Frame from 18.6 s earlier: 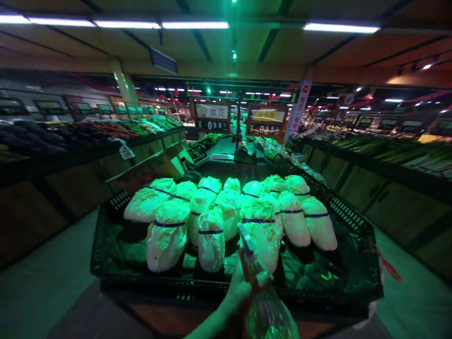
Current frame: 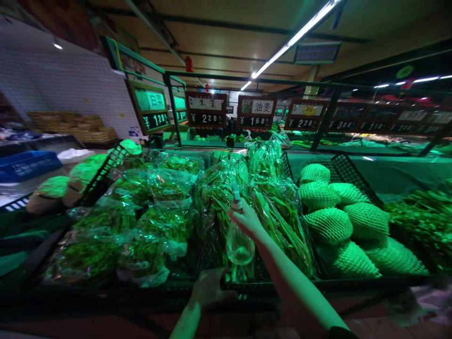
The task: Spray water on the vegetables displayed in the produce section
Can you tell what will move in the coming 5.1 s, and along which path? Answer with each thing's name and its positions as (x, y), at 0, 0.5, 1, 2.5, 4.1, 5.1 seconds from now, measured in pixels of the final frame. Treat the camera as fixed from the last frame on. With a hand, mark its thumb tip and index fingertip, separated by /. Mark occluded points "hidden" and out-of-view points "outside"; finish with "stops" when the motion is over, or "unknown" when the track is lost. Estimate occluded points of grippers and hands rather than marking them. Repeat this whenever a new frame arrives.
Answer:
clear plastic spray bottle: (239, 235) (250, 249) (255, 262) (261, 268) (261, 265) (260, 264)
left hand: (237, 298)/(231, 275) (237, 291)/(231, 268) (237, 294)/(232, 271) (264, 306)/(252, 256) (259, 301)/(250, 257) (261, 299)/(248, 258)
right hand: (229, 211)/(233, 210) (239, 227)/(241, 222) (244, 236)/(246, 232) (253, 246)/(255, 233) stops

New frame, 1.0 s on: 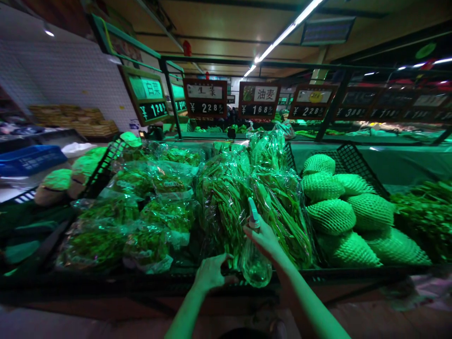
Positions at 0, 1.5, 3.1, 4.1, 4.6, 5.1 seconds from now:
left hand: (238, 281)/(233, 260) (264, 292)/(253, 246) (259, 287)/(251, 247) stops
right hand: (245, 227)/(247, 224) (254, 237)/(256, 224) stops

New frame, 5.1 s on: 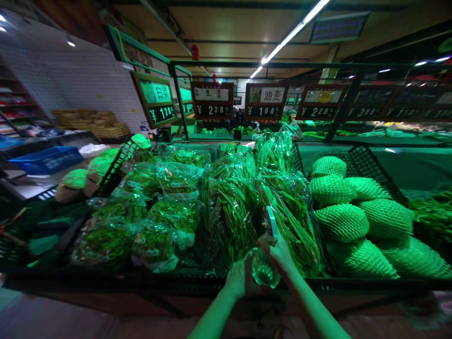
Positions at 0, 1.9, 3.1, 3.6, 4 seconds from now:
clear plastic spray bottle: (266, 258) (266, 258) (267, 255) (286, 264) hidden
left hand: (267, 291)/(255, 249) (266, 290)/(253, 249) (260, 280)/(251, 249) (278, 289)/(267, 257) unknown
right hand: (259, 238)/(262, 226) (259, 238)/(262, 226) (258, 238)/(260, 226) (271, 244)/(273, 231) unknown

